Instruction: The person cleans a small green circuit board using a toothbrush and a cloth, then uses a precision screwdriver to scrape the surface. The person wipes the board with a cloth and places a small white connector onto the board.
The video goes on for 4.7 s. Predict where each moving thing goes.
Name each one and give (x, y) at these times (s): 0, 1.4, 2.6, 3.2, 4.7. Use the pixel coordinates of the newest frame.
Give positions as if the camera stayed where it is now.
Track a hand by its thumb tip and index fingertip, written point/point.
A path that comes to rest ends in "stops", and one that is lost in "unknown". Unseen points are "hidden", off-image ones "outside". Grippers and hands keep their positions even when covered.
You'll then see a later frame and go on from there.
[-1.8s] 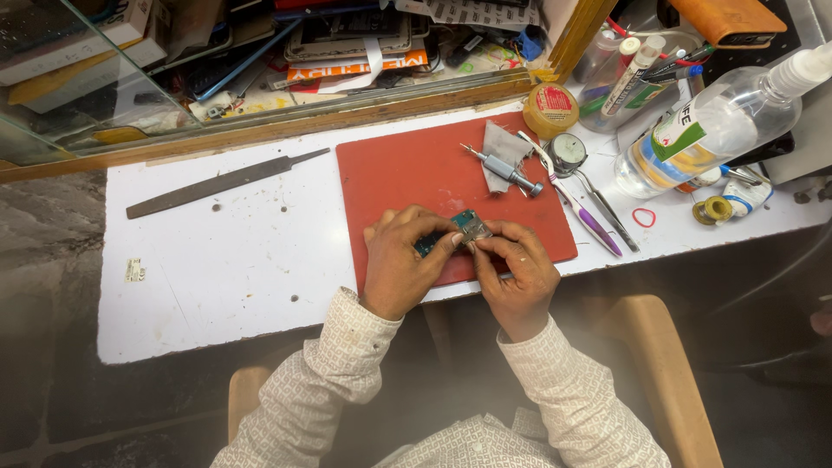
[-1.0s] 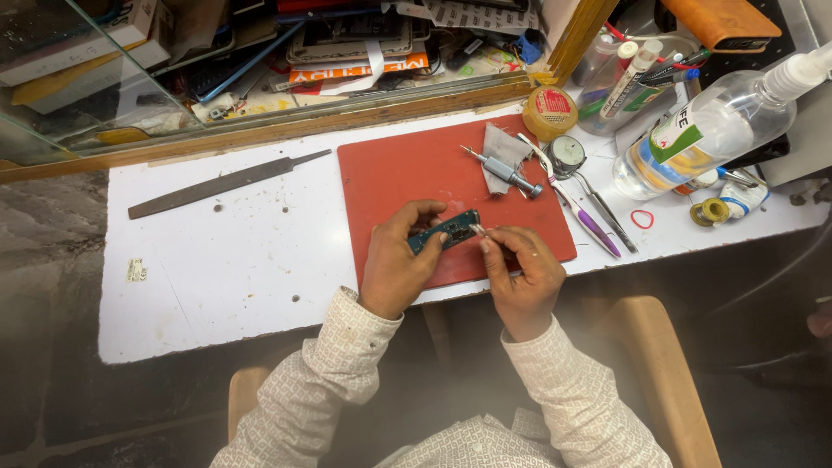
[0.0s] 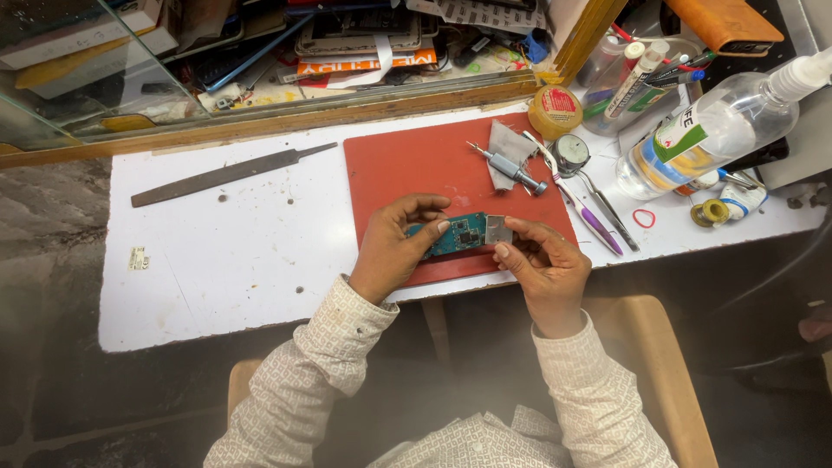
small silver metal shield plate: (498, 230) (476, 229) (482, 255) (488, 242) (457, 249)
left hand: (445, 226)/(447, 206) (443, 229)/(450, 205) (436, 221)/(448, 204) (436, 229)/(436, 199) (447, 235)/(435, 179)
right hand: (501, 249)/(510, 221) (482, 246)/(486, 218) (487, 270)/(492, 245) (490, 258)/(497, 234) (463, 265)/(471, 230)

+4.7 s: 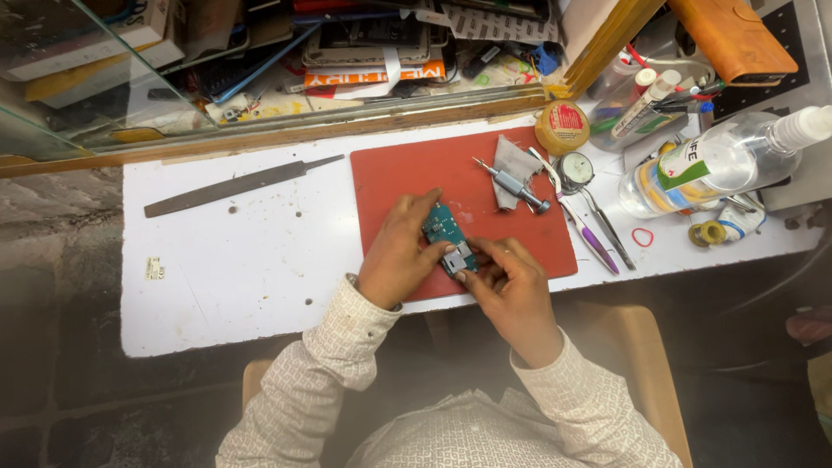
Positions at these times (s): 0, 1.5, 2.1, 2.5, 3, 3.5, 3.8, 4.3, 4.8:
small silver metal shield plate: (455, 261) (455, 262) (456, 265) (456, 263) (455, 271) (473, 269) (478, 255) (465, 239) (464, 241)
left hand: (446, 247)/(435, 191) (436, 235)/(417, 205) (441, 247)/(439, 209) (440, 248)/(441, 217) (442, 247)/(429, 201) (442, 243)/(427, 202) (442, 246)/(447, 216) (454, 247)/(456, 230) (447, 244)/(455, 229)
right hand: (461, 277)/(469, 243) (467, 268)/(467, 247) (469, 268)/(472, 251) (468, 268)/(471, 250) (474, 266)/(474, 256) (487, 271)/(488, 266) (491, 255)/(494, 253) (482, 244)/(485, 239) (485, 246)/(490, 238)

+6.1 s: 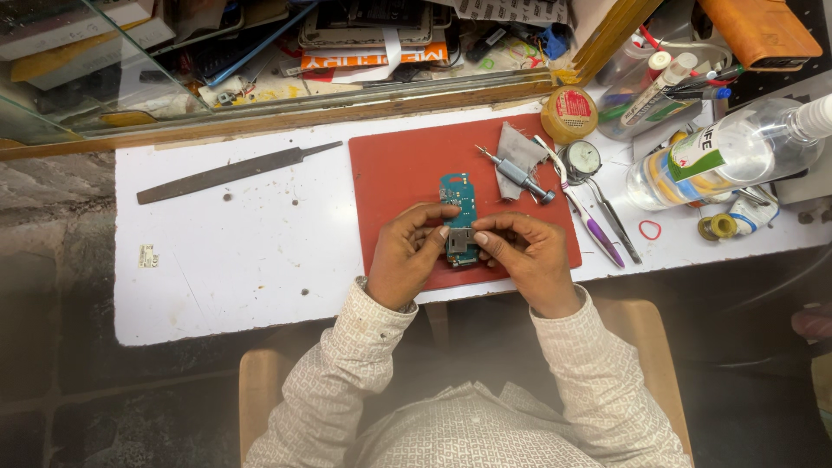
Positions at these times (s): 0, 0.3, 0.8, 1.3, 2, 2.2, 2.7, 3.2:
left hand: (446, 230)/(457, 214) (446, 237)/(457, 213) (448, 241)/(455, 219) (450, 245)/(443, 217) (456, 244)/(449, 214) (454, 246)/(452, 229) stops

